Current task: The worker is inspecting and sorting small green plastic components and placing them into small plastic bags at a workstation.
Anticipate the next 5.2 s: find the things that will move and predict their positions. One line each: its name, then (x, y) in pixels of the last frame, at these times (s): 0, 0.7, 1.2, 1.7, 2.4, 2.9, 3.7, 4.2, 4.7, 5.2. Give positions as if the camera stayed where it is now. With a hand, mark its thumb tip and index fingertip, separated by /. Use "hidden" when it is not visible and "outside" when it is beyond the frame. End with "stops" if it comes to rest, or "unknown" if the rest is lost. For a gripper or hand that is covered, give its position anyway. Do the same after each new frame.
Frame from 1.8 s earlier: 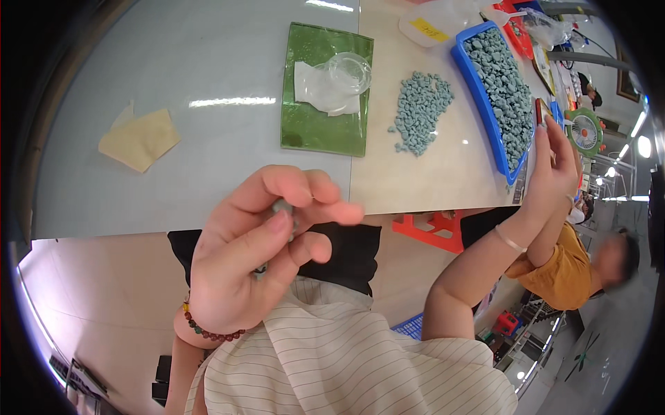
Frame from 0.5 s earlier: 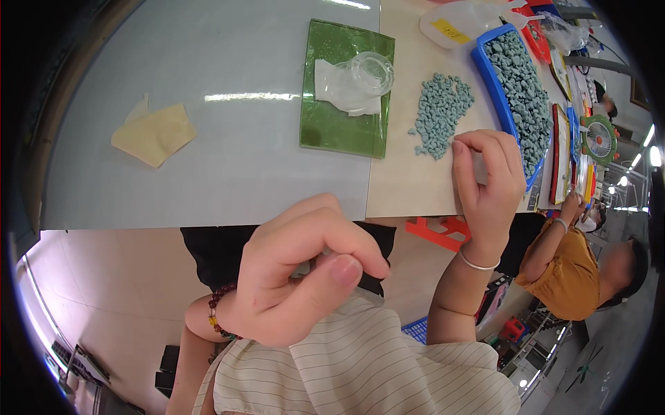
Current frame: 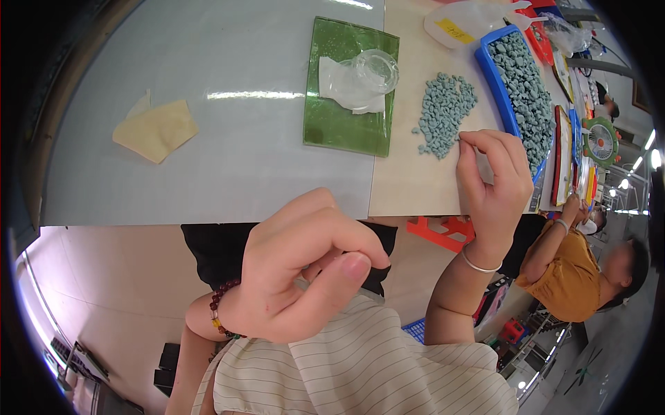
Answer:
handful of green plastic parts: (310, 273) (322, 275) (317, 278) hidden hidden (308, 279) (275, 273) (289, 268) (303, 263) (319, 258)
tiny green plastic piece: hidden hidden hidden hidden hidden (407, 81) (419, 247) (389, 261) (393, 264) (489, 224)
green plastic body part: hidden hidden hidden hidden hidden (344, 275) (360, 266) (383, 273) (391, 276) (484, 230)
left hand: (355, 256)/(371, 261) (370, 259)/(376, 260) (367, 261)/(375, 259) (380, 255)/(380, 252) (368, 256)/(368, 253) (342, 285)/(361, 244) (357, 284)/(363, 256) (381, 287)/(363, 266) (384, 290)/(370, 275) (362, 258)/(381, 246)
right hand: (474, 143)/(475, 137) (474, 142)/(476, 138) (472, 142)/(474, 136) (395, 246)/(403, 241) (387, 254)/(404, 242) (441, 82)/(440, 74) (418, 241)/(419, 223) (385, 264)/(404, 249) (390, 274)/(412, 264) (482, 224)/(508, 190)

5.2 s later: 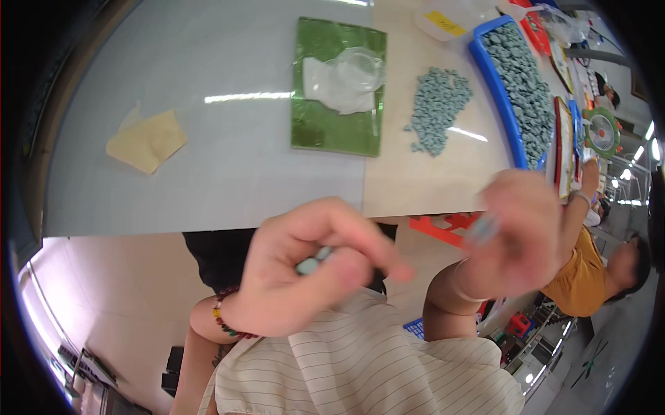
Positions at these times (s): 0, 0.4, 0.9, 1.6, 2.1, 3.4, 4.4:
tiny green plastic piece: hidden hidden hidden hidden (384, 265) hidden (402, 79)
green plastic body part: hidden (310, 238) (334, 241) (362, 244) (344, 248) hidden hidden
left hand: (353, 263)/(373, 251) (265, 193)/(312, 231) (311, 274)/(361, 283) (373, 260)/(387, 255) (364, 256)/(383, 251) (346, 256)/(339, 277) (375, 364)/(385, 313)
right hand: (477, 226)/(504, 191) (579, 145)/(582, 135) (459, 135)/(462, 125) (457, 192)/(471, 188) (380, 247)/(387, 247) (359, 265)/(383, 259) (428, 82)/(425, 71)

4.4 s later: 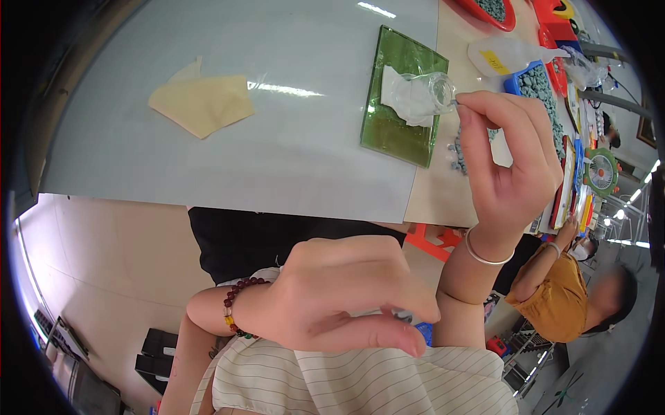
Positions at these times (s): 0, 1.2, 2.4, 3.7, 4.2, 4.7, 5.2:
handful of green plastic parts: hidden hidden (350, 258) (389, 223) (371, 236) hidden hidden
tiny green plastic piece: (454, 102) (464, 255) (426, 260) hidden hidden hidden hidden
left hand: (413, 355)/(424, 307) (390, 252)/(398, 246) (412, 265)/(420, 239) (405, 214)/(400, 226) (380, 250)/(402, 260) (404, 267)/(413, 260) (415, 268)/(424, 259)
right hand: (474, 108)/(477, 100) (472, 250)/(462, 236) (406, 267)/(442, 243) (499, 153)/(501, 144) (506, 157)/(506, 152) (509, 165)/(509, 159) (418, 263)/(433, 257)

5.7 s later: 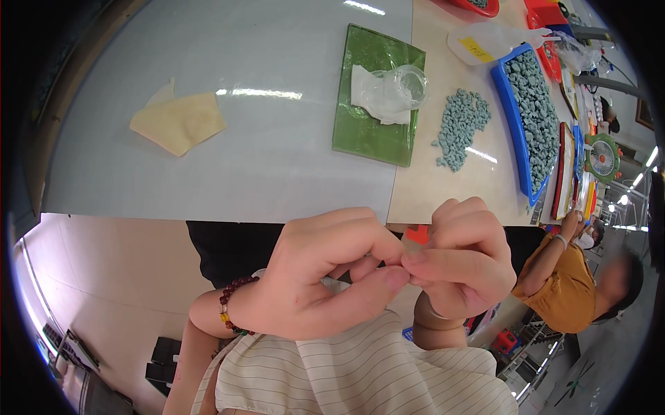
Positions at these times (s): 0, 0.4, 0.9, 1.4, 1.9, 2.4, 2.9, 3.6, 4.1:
handful of green plastic parts: hidden hidden hidden (306, 293) (306, 254) (298, 279) (308, 268) hidden hidden
tiny green plastic piece: hidden (409, 272) (425, 187) (433, 98) (438, 152) (439, 220) (435, 275) (393, 268) (390, 263)
green plastic body part: hidden hidden hidden (366, 294) (370, 260) (354, 244) (379, 276) (389, 280) (398, 265)
left hand: (392, 274)/(400, 266) (386, 278)/(387, 269) (381, 280)/(395, 272) (373, 320)/(380, 267) (362, 274)/(364, 243) (352, 249)/(365, 250) (380, 295)/(372, 258) (385, 298)/(370, 278) (383, 288)/(378, 245)
right hand: (397, 268)/(411, 256) (397, 274)/(416, 258) (393, 272)/(412, 254) (455, 102)/(457, 92) (457, 111)/(461, 102) (439, 224)/(429, 206) (420, 268)/(434, 254) (389, 277)/(409, 267) (392, 283)/(418, 252)

